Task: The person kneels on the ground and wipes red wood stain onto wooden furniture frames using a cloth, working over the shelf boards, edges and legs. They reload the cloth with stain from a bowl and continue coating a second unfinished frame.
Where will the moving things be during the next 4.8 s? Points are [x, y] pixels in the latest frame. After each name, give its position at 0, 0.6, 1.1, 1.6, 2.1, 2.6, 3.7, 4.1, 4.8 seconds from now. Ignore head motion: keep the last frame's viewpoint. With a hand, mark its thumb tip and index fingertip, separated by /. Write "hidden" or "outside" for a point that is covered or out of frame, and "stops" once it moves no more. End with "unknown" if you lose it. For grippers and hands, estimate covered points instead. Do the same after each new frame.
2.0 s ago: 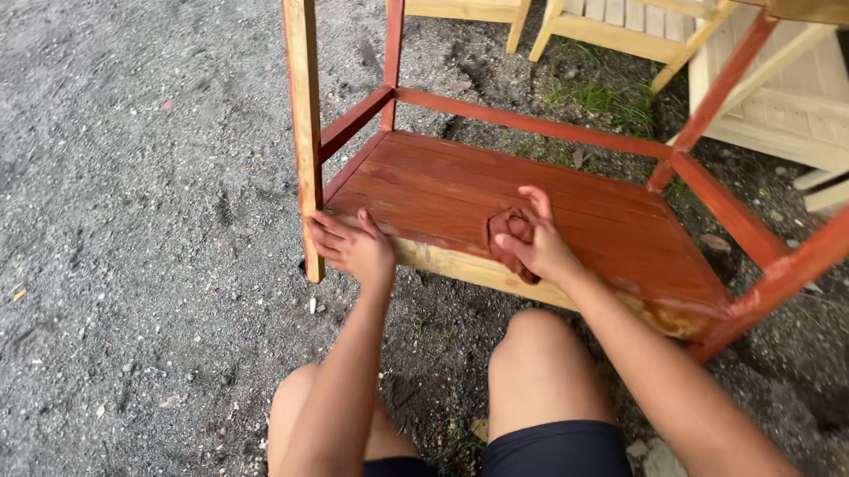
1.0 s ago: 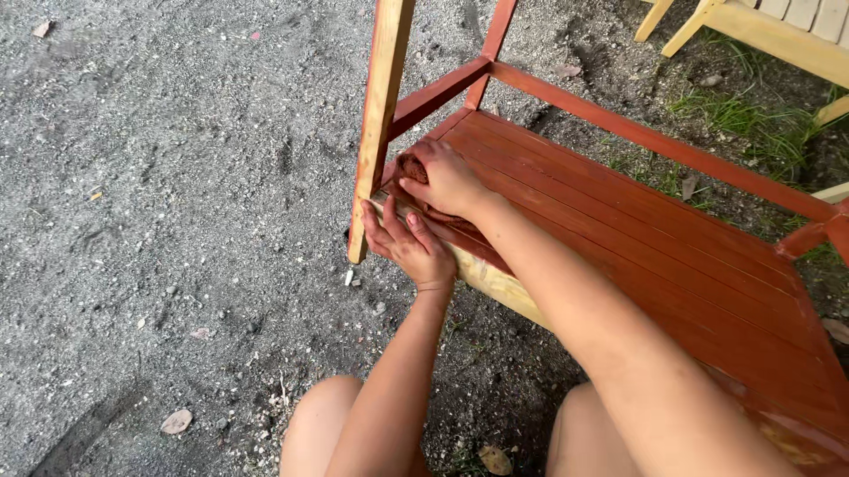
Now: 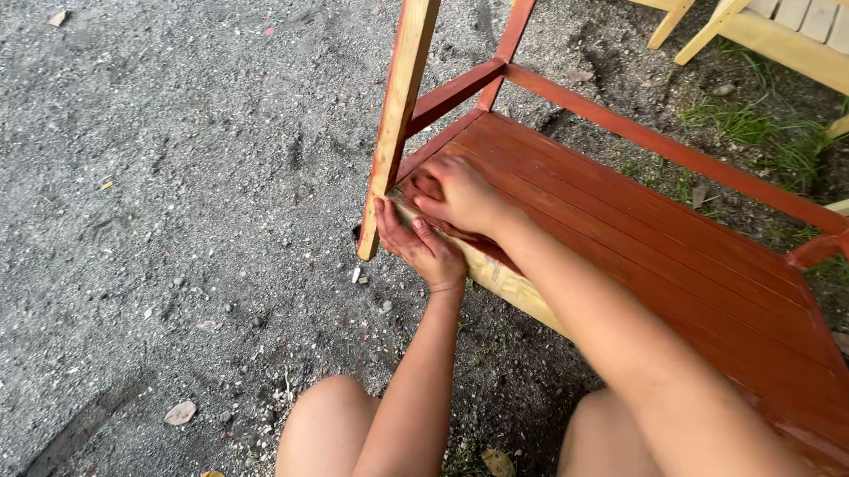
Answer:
red-stained cloth rag: [424, 195] [486, 228] [428, 189] [584, 282] [432, 180] [431, 170] [396, 196] [298, 202] [423, 160]
left hand: [418, 218]/[386, 201] [420, 216]/[393, 197] [425, 216]/[397, 198] [421, 207]/[399, 188] [404, 194]/[381, 181] [410, 193]/[391, 178] [368, 208]/[351, 165] [313, 200]/[290, 170] [411, 159]/[403, 144]
right hand: [419, 202]/[415, 172] [483, 241]/[470, 209] [426, 202]/[423, 173] [583, 300]/[580, 261] [419, 189]/[431, 156] [416, 187]/[437, 153] [412, 192]/[406, 165] [409, 220]/[427, 186] [462, 198]/[474, 182]

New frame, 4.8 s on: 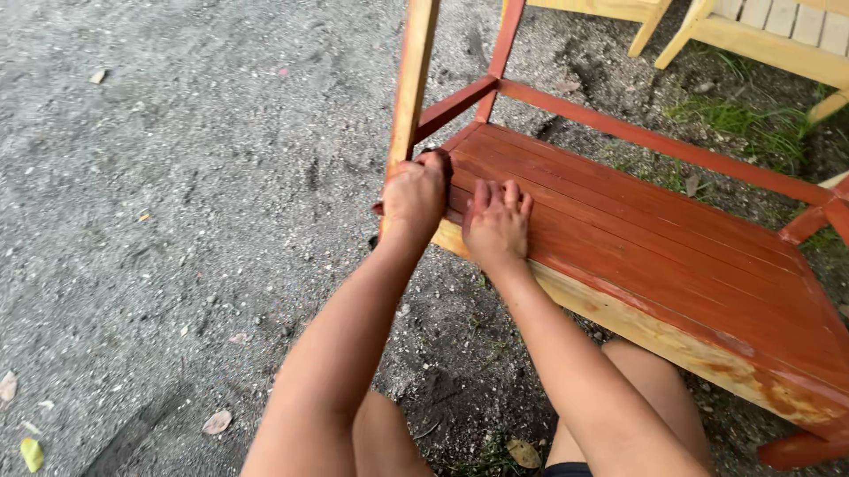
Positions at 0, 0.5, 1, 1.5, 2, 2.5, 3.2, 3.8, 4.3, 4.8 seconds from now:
red-stained cloth rag: [431, 172] [423, 180] [428, 171] [424, 175] [423, 175] [434, 159] [431, 167] [428, 170] [431, 159] [348, 188]
left hand: [420, 172]/[412, 160] [427, 169]/[405, 162] [429, 190]/[422, 179] [434, 199]/[420, 193] [417, 191]/[412, 187] [442, 170]/[431, 162] [443, 192]/[431, 189] [426, 188]/[421, 190] [435, 175]/[433, 178] [347, 186]/[322, 170]

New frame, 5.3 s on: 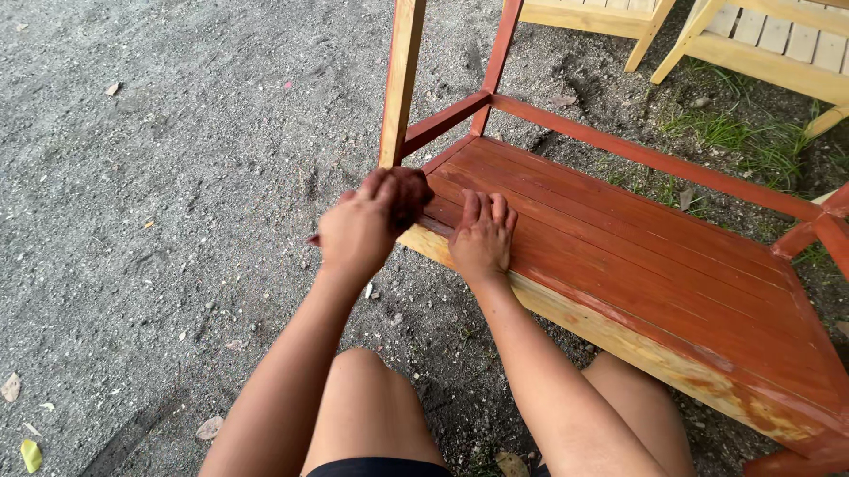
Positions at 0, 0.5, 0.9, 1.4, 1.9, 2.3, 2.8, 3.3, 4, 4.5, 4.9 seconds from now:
red-stained cloth rag: [405, 195] [417, 201] [524, 251] [661, 308] [415, 195] [664, 308] [778, 368] [505, 234] [434, 175] [711, 331] [723, 321]
left hand: [393, 213]/[392, 183] [431, 212]/[410, 184] [527, 263]/[524, 236] [664, 319]/[646, 300] [410, 199]/[410, 190] [648, 328]/[660, 314] [802, 413]/[797, 396] [505, 251]/[474, 253] [433, 180]/[434, 169] [711, 351]/[721, 343] [703, 340]/[718, 329]
right hand: [465, 219]/[467, 191] [542, 209]/[549, 187] [689, 232]/[710, 210] [744, 234]/[773, 214] [744, 269]/[769, 248] outside outside [791, 324]/[805, 307] [717, 331]/[749, 312] [753, 360]/[791, 345] [774, 355]/[813, 345]

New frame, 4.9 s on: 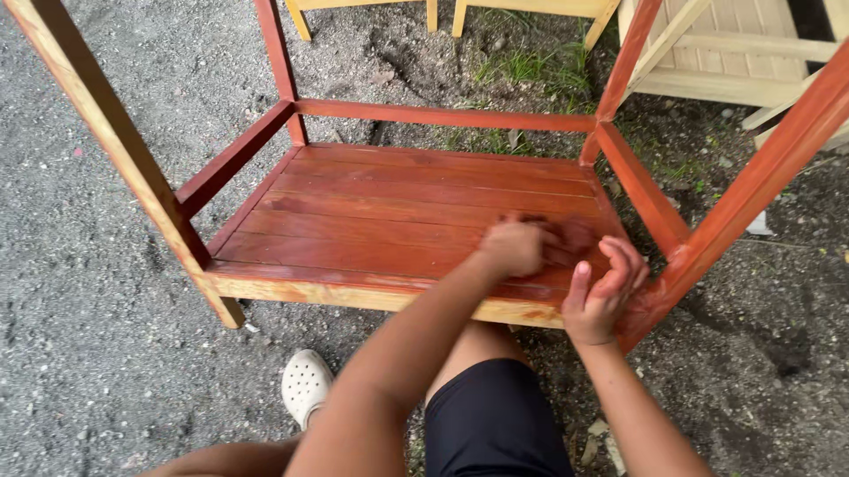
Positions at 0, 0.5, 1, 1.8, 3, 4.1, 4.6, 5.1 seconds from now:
red-stained cloth rag: [557, 238] [257, 195] [548, 213] [394, 183] [579, 197] [462, 160] [554, 169] [318, 159]
left hand: [547, 261]/[557, 245] [270, 197]/[271, 186] [556, 228]/[555, 217] [415, 177]/[410, 161] [612, 212]/[610, 205] [481, 169]/[472, 173] [559, 185]/[557, 185] [321, 159]/[315, 160]
right hand: [579, 262]/[601, 243] [593, 265]/[615, 243] [586, 275]/[609, 253] [574, 273]/[599, 249] [568, 281]/[595, 249] [554, 282]/[578, 242] [567, 289]/[589, 244] [576, 289]/[594, 245]

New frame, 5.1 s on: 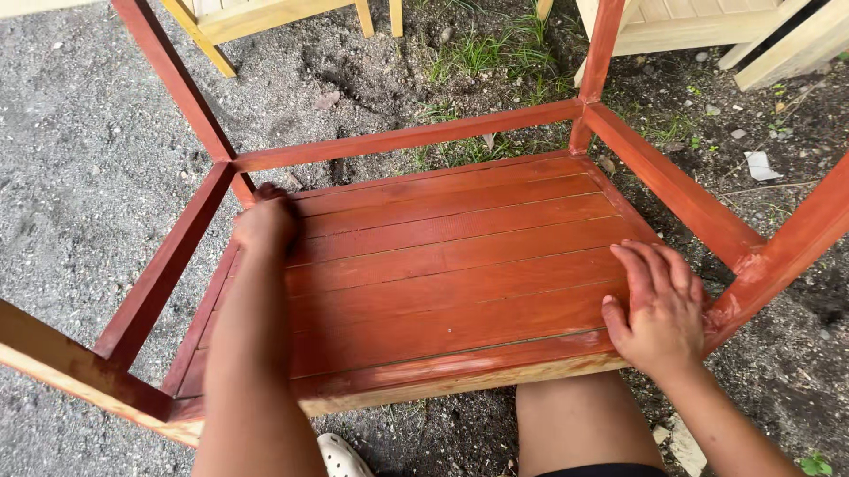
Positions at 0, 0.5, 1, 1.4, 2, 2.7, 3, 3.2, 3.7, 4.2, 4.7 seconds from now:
red-stained cloth rag: [275, 207] [436, 191] [570, 184] [264, 260] [332, 252] [607, 248] [397, 276] [261, 307] [177, 385] outside [112, 321]
left hand: [278, 206]/[272, 209] [447, 202]/[441, 202] [574, 199]/[574, 199] [264, 264]/[265, 271] [349, 266]/[347, 267] [604, 282]/[610, 260] [400, 300]/[396, 290] [276, 318]/[269, 304] [173, 376]/[153, 356] outside [172, 322]/[155, 292]
right hand: [609, 301]/[619, 247] [603, 298]/[619, 251] [619, 292]/[644, 251] [608, 288]/[625, 246] [600, 282]/[613, 247] [620, 296]/[630, 268] [501, 320]/[507, 289] [493, 315]/[499, 281] [480, 304]/[487, 267] [485, 285]/[497, 249] [301, 319]/[309, 279]

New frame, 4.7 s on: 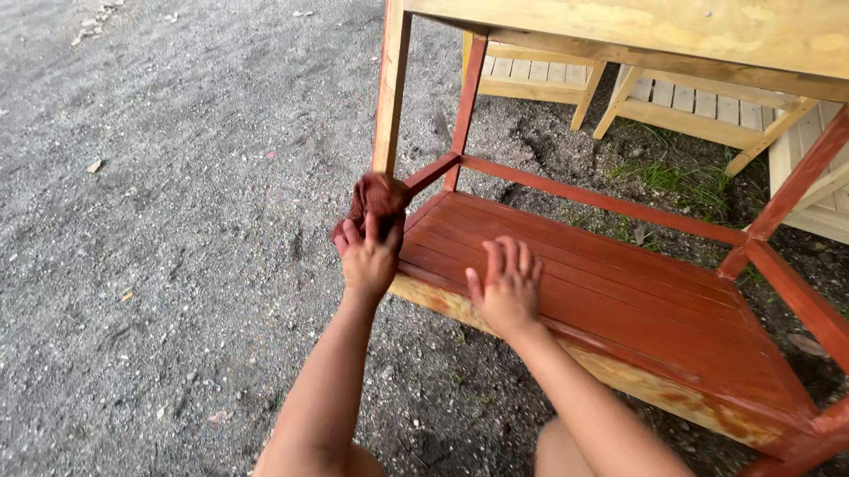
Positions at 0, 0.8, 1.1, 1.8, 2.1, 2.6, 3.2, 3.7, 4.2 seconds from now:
red-stained cloth rag: [374, 207] [395, 63] [405, 48] [430, 96] [425, 119] [420, 115] [428, 74] [408, 85] [389, 149]
left hand: [397, 226]/[403, 204] [421, 53]/[397, 28] [437, 52]/[410, 70] [434, 129]/[423, 125] [414, 140]/[424, 134] [411, 154]/[422, 125] [410, 103]/[413, 65] [425, 83]/[408, 53] [393, 155]/[384, 126]
right hand: [469, 269]/[489, 247] [460, 274]/[478, 251] [463, 272]/[480, 250] [461, 271]/[475, 251] [464, 270]/[480, 252] [422, 149]/[442, 78] [454, 55]/[448, 44] [421, 28]/[413, 35] [412, 110]/[411, 117]

